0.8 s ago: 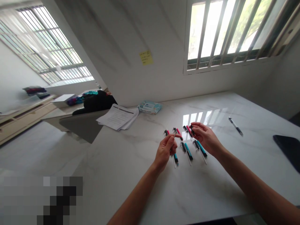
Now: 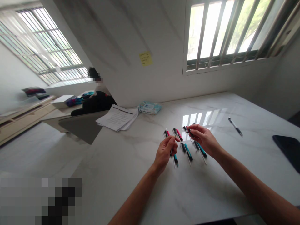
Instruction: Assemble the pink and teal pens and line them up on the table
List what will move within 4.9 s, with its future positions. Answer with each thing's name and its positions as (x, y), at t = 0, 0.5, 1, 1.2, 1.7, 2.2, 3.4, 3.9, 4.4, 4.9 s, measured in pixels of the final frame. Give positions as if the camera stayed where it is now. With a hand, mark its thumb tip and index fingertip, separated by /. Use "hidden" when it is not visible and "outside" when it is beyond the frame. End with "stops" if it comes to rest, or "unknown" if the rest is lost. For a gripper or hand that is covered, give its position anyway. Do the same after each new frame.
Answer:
black pen grip: (190, 133) (190, 133) (191, 133) (200, 124) (213, 137) (212, 138) (213, 141) stops
thin pen ink refill: (179, 141) hidden hidden hidden hidden hidden (184, 140) (186, 154) (206, 151) (221, 148)
left hand: (175, 138)/(179, 142) (173, 136)/(178, 140) (173, 136)/(178, 141) (173, 135)/(178, 141) (175, 135)/(179, 142) (176, 136)/(180, 143) (182, 142)/(184, 154) (184, 143)/(183, 144) (186, 146)/(184, 143) (186, 145)/(182, 143)
right hand: (190, 130)/(189, 129) (190, 131)/(189, 129) (190, 130)/(189, 128) (198, 124)/(198, 121) (212, 137)/(210, 134) (211, 140)/(208, 136) (184, 143)/(183, 144) (181, 150)/(180, 149) (217, 135)/(216, 134) (216, 136)/(213, 135)

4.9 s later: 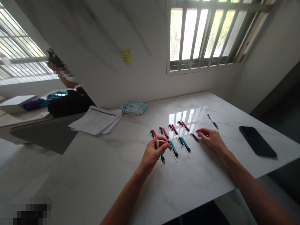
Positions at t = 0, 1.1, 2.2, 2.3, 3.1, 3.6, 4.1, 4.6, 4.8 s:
white pen barrel with black clip: (157, 145) (160, 149) (159, 138) (160, 136) (169, 126) (203, 134) (199, 138) (199, 141) (199, 141)
left hand: (171, 144)/(167, 142) (163, 139)/(168, 141) (156, 135)/(155, 133) (157, 135)/(155, 134) (161, 138)/(158, 138) (165, 141)/(160, 143) (167, 142)/(165, 139) (173, 147)/(170, 146) (175, 148)/(172, 148)
right hand: (198, 132)/(196, 132) (191, 139)/(186, 136) (161, 143)/(162, 142) (165, 137)/(164, 137) (174, 128)/(175, 127) (205, 134)/(205, 134) (202, 137)/(202, 139) (200, 138)/(200, 139) (188, 145)/(188, 143)

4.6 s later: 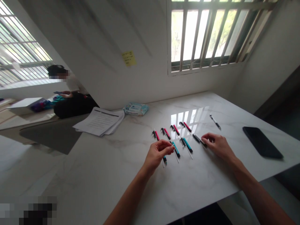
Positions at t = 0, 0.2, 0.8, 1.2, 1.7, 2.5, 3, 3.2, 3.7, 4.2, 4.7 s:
white pen with black clip: (216, 122) (216, 122) (216, 122) (216, 122) (216, 122) (205, 113) (162, 138) stops
left hand: (175, 147)/(172, 147) (177, 149)/(174, 149) (180, 152)/(177, 150) (173, 146)/(173, 146) (173, 146)/(173, 146) (167, 144)/(168, 142) (163, 142)/(164, 137) (162, 141)/(164, 137) stops
right hand: (202, 139)/(202, 140) (190, 146)/(190, 144) (179, 151)/(178, 149) (197, 138)/(196, 137) (196, 141)/(194, 140) (210, 117)/(210, 117) (167, 135)/(166, 135) (169, 130)/(174, 138) (168, 133)/(170, 138) (168, 133)/(167, 133) (169, 133)/(169, 131)

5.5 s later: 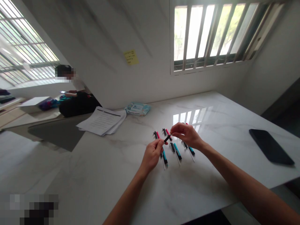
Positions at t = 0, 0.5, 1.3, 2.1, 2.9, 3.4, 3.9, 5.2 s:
white pen with black clip: (164, 142) (163, 140) (162, 139) (165, 141) (165, 142) (165, 143) (166, 144) (168, 150)
black pen grip: hidden (166, 136) (167, 134) (169, 137) (170, 137) (169, 138) (168, 135) (198, 119)
small pen tip cone: (171, 134) (194, 119) stops
left hand: (163, 140)/(167, 145) (165, 140)/(165, 142) (164, 141)/(162, 141) (166, 141)/(164, 145) (166, 141)/(165, 143) (166, 141)/(165, 143) (167, 142)/(168, 143) (170, 143)/(169, 144)
right hand: (172, 135)/(172, 132) (195, 120)/(192, 117) (176, 133)/(183, 136) (171, 138)/(168, 129) (172, 137)/(168, 130) (172, 136)/(169, 131) (168, 137)/(167, 130) (198, 120)/(198, 116)

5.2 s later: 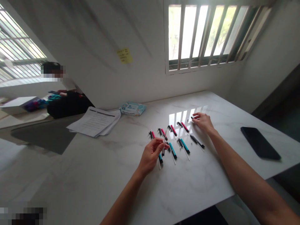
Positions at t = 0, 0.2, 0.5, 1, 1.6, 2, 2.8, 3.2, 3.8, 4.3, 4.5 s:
white pen with black clip: (163, 150) (163, 149) (163, 150) (160, 143) (156, 143) (147, 142) (145, 141) (147, 142) (150, 143) (150, 144) (151, 145)
thin pen ink refill: (165, 136) (165, 135) (166, 135) (164, 134) (165, 132) (160, 143) (198, 121) (196, 126) stops
left hand: (165, 143)/(165, 144) (165, 143)/(164, 144) (165, 144)/(165, 144) (162, 140)/(162, 142) (162, 142)/(160, 144) (159, 141)/(158, 137) (158, 139)/(155, 138) (160, 140)/(157, 139) (164, 143)/(159, 142) (164, 143)/(158, 137) (164, 144)/(159, 138)
right hand: (193, 119)/(193, 116) (192, 120)/(191, 118) (191, 120)/(189, 119) (171, 131)/(169, 128) (168, 130)/(166, 129) (159, 146)/(157, 144) (197, 117)/(197, 117) (195, 121)/(194, 121) (194, 121)/(193, 122) (165, 148)/(158, 143) (163, 148)/(158, 146)

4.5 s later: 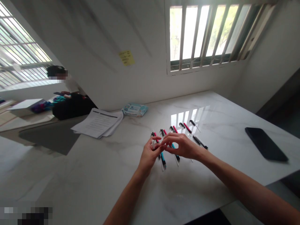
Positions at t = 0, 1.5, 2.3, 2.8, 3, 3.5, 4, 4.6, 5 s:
white pen with black clip: (154, 146) (153, 151) (169, 136) (186, 114) (201, 112) (201, 123) (197, 124) (197, 125) (196, 126)
left hand: (167, 145)/(161, 139) (158, 139)/(154, 136) (168, 145)/(165, 144) (161, 142)/(159, 141) (163, 143)/(161, 140) (163, 143)/(160, 141) (163, 143)/(160, 141) (166, 144)/(164, 143) (168, 146)/(167, 146)
right hand: (166, 149)/(161, 147) (152, 160)/(155, 149) (170, 131)/(167, 128) (190, 114)/(189, 112) (205, 111)/(202, 110) (203, 126)/(200, 122) (201, 124)/(198, 123) (190, 126)/(188, 121) (167, 148)/(165, 142)

